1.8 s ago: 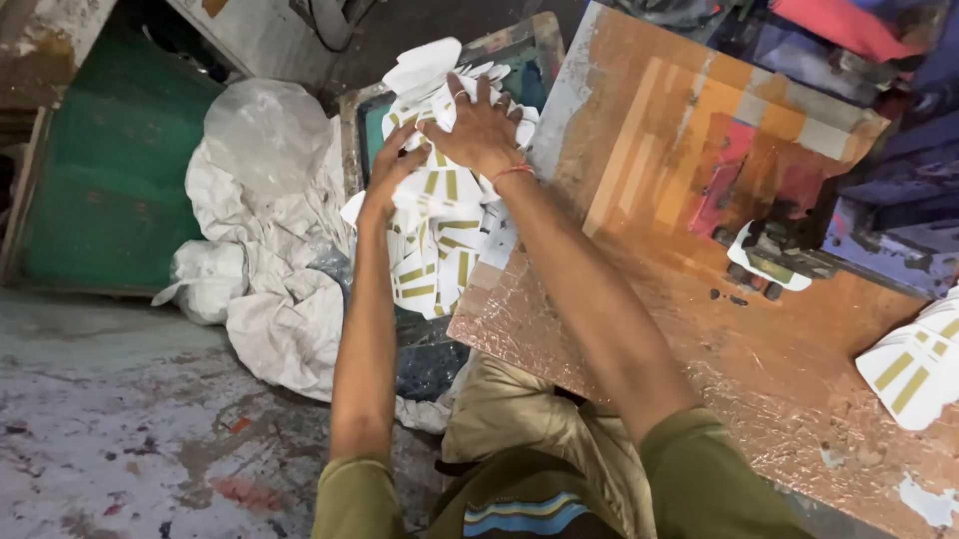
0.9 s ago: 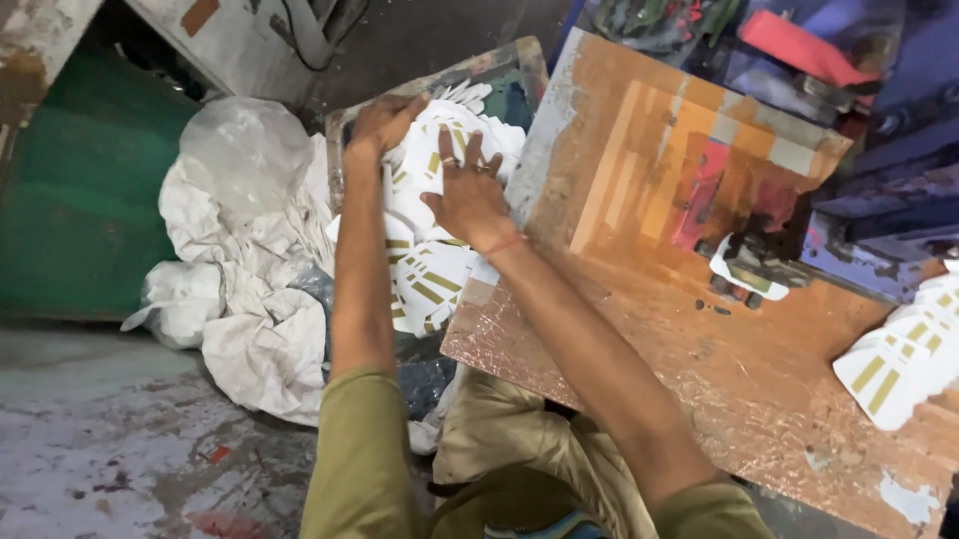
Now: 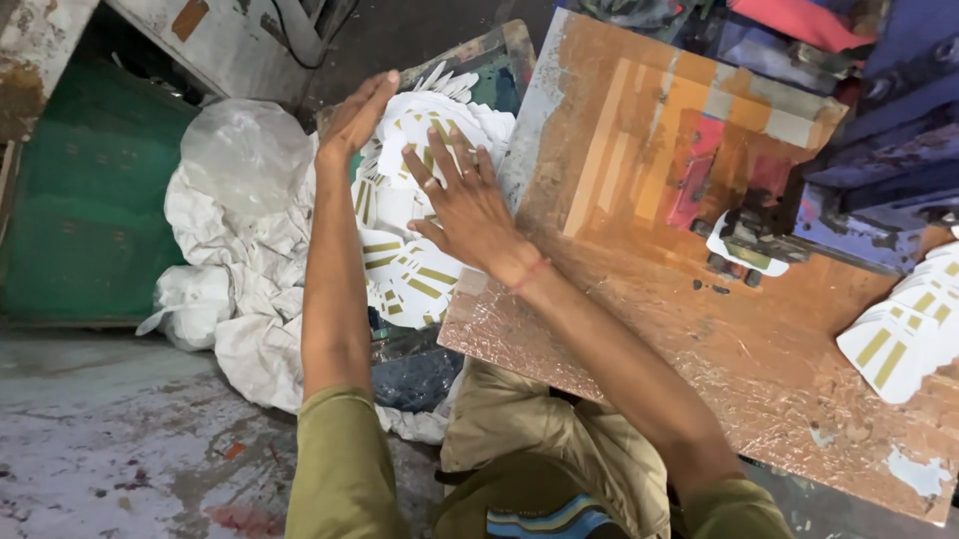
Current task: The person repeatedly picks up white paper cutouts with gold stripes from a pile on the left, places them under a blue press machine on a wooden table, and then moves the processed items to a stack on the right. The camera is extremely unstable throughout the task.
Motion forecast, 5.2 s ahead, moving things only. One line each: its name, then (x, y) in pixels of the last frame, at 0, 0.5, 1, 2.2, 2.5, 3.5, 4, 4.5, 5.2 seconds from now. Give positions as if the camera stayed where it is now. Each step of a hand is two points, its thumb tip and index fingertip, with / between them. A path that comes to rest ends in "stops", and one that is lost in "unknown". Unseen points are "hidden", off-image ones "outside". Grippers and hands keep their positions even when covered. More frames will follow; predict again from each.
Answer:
bunch of white gold-striped cutouts: (435, 147) (495, 138) stops
white cutout with gold stripes: (745, 249) (745, 249) (745, 249) (687, 141) (689, 153) (658, 120) (607, 115) stops
white cutout with gold stripes: (883, 355) (883, 355) (873, 333) (817, 264) (759, 234) (754, 234) (734, 183) (685, 135) (638, 122)
white cutout with gold stripes: hidden hidden hidden (909, 344) (909, 344) (770, 303) (821, 251) (749, 238) (749, 238)
white cutout with gold stripes: hidden hidden hidden hidden hidden (908, 335) (908, 335) (908, 335) (773, 306)
left hand: (392, 76)/(389, 75) (547, 43)/outside (664, 93)/(666, 57) (641, 122)/(653, 113) (661, 149)/(656, 137) (628, 105)/(627, 69) (691, 174)/(699, 174) (646, 130)/(633, 125) (660, 157)/(678, 132)
right hand: (412, 230)/(411, 150) (764, 378)/(801, 340) (855, 353)/(880, 334) (719, 317)/(770, 264) (670, 295)/(702, 246) (736, 344)/(752, 324) (726, 299)/(767, 248) (755, 333)/(774, 300) (739, 351)/(757, 331)

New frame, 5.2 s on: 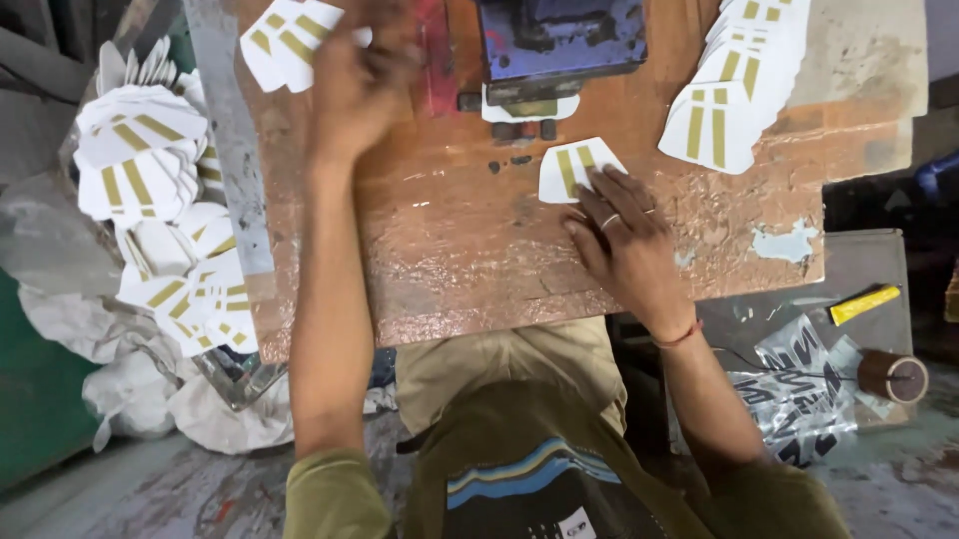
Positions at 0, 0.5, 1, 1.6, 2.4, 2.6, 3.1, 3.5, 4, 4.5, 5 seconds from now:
white cutout with gold stripes: (530, 105) (470, 38) (387, 4) (338, 18) hidden hidden hidden hidden hidden hidden hidden
white cutout with gold stripes: (580, 169) (600, 81) (530, 103) (530, 103) (388, 3) outside (360, 5) (336, 27) hidden hidden hidden
white cutout with gold stripes: (707, 135) (707, 135) (707, 135) (578, 172) (529, 95) (530, 103) (530, 103) (530, 103) (374, 12) (342, 27) (316, 20)
white cutout with gold stripes: hidden hidden hidden (711, 115) (711, 115) (711, 115) (719, 105) (575, 177) (532, 94) (530, 103) (530, 103)
white cutout with gold stripes: hidden hidden hidden hidden hidden hidden hidden (735, 87) (735, 87) (737, 75) (595, 171)
left hand: (397, 57)/(401, 17) (426, 54)/(446, 33) (330, 7)/(326, 8) (314, 9)/outside (340, 11)/outside outside (304, 18)/outside (452, 69)/(439, 6) (324, 18)/outside (362, 59)/outside (355, 19)/outside
right hand: (573, 230)/(582, 200) (527, 187)/(543, 103) (567, 217)/(580, 187) (569, 224)/(573, 198) (489, 203)/(500, 135) (500, 234)/(508, 161) (723, 132)/(718, 126) (543, 274)/(557, 215) (496, 203)/(502, 131) (710, 119)/(737, 84) (586, 220)/(590, 198)

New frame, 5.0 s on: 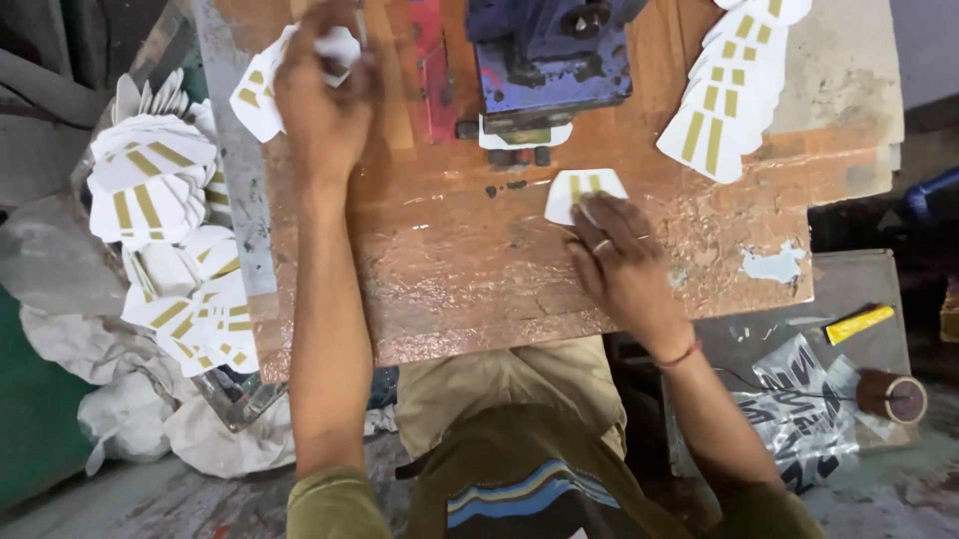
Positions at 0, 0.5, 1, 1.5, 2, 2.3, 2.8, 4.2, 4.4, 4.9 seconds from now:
white cutout with gold stripes: (322, 57) (306, 70) hidden hidden hidden hidden hidden hidden hidden hidden
white cutout with gold stripes: (524, 133) (519, 125) (378, 24) (366, 36) (323, 52) (323, 52) hidden hidden hidden hidden
white cutout with gold stripes: (586, 196) (600, 138) (525, 133) (525, 133) (525, 133) (470, 80) (328, 53) (331, 64) (331, 64) hidden
white cutout with gold stripes: (703, 142) (703, 142) (703, 142) (702, 137) (569, 199) (596, 114) (517, 128) (466, 54) (410, 91) (364, 49)
white cutout with gold stripes: hidden hidden hidden hidden (712, 120) (712, 120) (712, 120) (590, 178) stops
left hand: (359, 55)/outside (469, 116)/(474, 89) (327, 45)/(323, 18) (319, 53)/(315, 30) (462, 114)/(454, 63) (441, 93)/(458, 84) (363, 83)/(280, 2) (445, 60)/(434, 26) (410, 69)/(386, 57) (372, 38)/(346, 25)
right hand: (579, 243)/(582, 222) (545, 241)/(561, 161) (486, 256)/(492, 187) (696, 164)/(692, 157) (534, 303)/(543, 240) (535, 211)/(559, 134) (524, 251)/(520, 220) (600, 211)/(603, 202) (594, 204)/(600, 199) (592, 203)/(596, 202)

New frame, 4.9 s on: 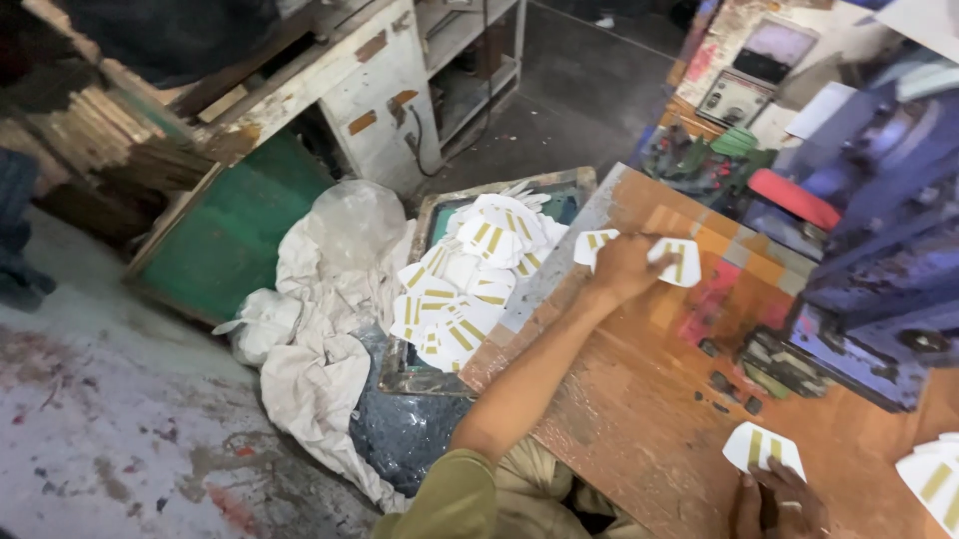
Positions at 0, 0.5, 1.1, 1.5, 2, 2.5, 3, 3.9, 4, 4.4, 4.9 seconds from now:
white cutout with gold stripes: (674, 262) (649, 259) stops
left hand: (679, 260)/(666, 243) (644, 217)/(616, 169) (654, 226)/(658, 202) (651, 217)/(663, 205) (610, 196)/(574, 173) (608, 197)/(565, 175) (608, 196)/(566, 173) (628, 202)/(594, 175) (629, 204)/(594, 173) (658, 224)/(632, 190) (689, 247)/(670, 206)

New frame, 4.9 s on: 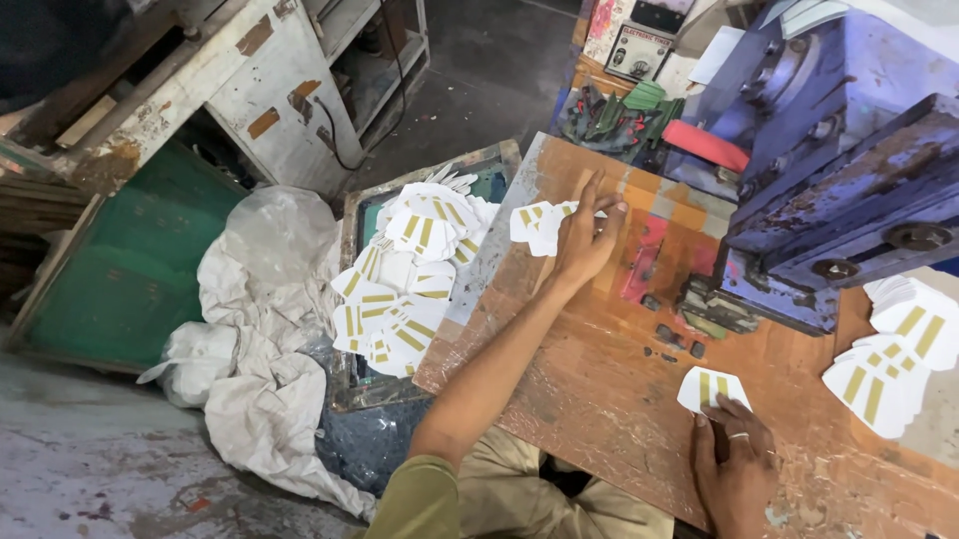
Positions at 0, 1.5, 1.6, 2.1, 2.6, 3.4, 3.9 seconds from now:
white cutout with gold stripes: (713, 392) (758, 358) (726, 334) (690, 323) stops
left hand: (621, 206)/(597, 168) (567, 185)/(616, 179) (553, 184)/(606, 181) (551, 181)/(599, 176) (543, 172)/(592, 169) (479, 177)/(506, 157) (495, 175)/(532, 157)
right hand: (704, 418)/(713, 411) (676, 395)/(724, 356) (655, 376)/(696, 336) (616, 364)/(652, 321) (636, 430)/(648, 404) (641, 425)/(649, 409) (642, 424)/(651, 409)

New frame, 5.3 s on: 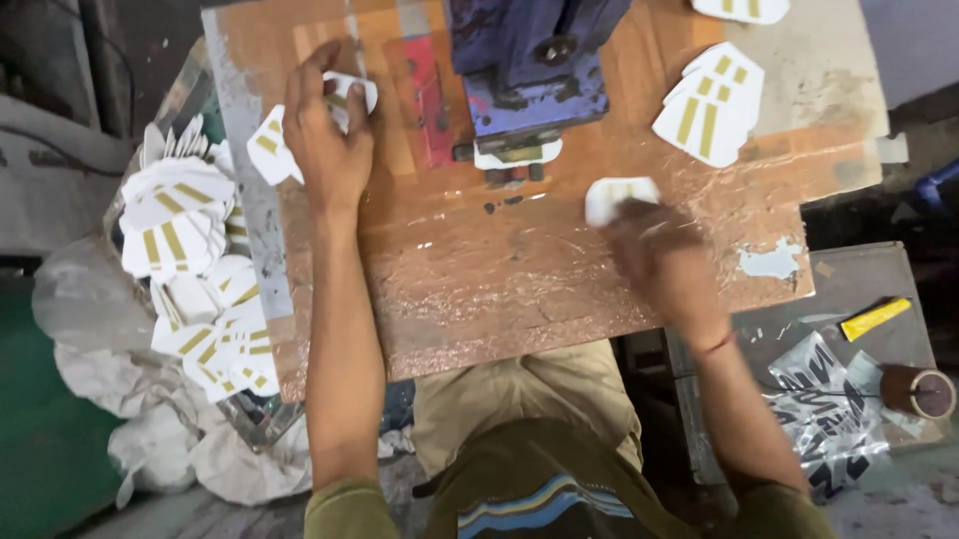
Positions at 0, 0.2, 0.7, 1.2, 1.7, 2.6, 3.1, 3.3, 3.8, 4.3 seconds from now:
white cutout with gold stripes: (517, 151) (517, 151) (468, 114) (387, 66) (352, 91) hidden hidden (370, 78) (370, 78) hidden
white cutout with gold stripes: (620, 201) (581, 197) (579, 132) (519, 153) (519, 153) (385, 83) (357, 81) (334, 101) (336, 107) hidden
white cutout with gold stripes: (698, 126) (698, 126) (698, 126) (698, 126) (662, 158) (522, 145) (519, 154) (519, 154) (519, 154) (396, 71)
white cutout with gold stripes: hidden hidden hidden hidden (704, 114) (704, 114) (706, 112) (702, 114) (568, 210) (515, 147)
left hand: (356, 88)/(336, 47) (419, 119)/(419, 80) (444, 132)/(451, 109) (345, 83)/(344, 62) (315, 99)/(294, 77) (343, 89)/(345, 69) (308, 100)/(307, 81) (294, 108)/(277, 95) (461, 138)/(454, 90) (358, 89)/(359, 65)
right hand: (616, 236)/(617, 229) (564, 254)/(571, 224) (532, 227)/(545, 150) (543, 248)/(545, 205) (690, 178)/(684, 174) (485, 248)/(492, 184) (694, 138)/(718, 101) (716, 127)/(716, 127) (539, 316)/(546, 250) (485, 253)/(489, 184)

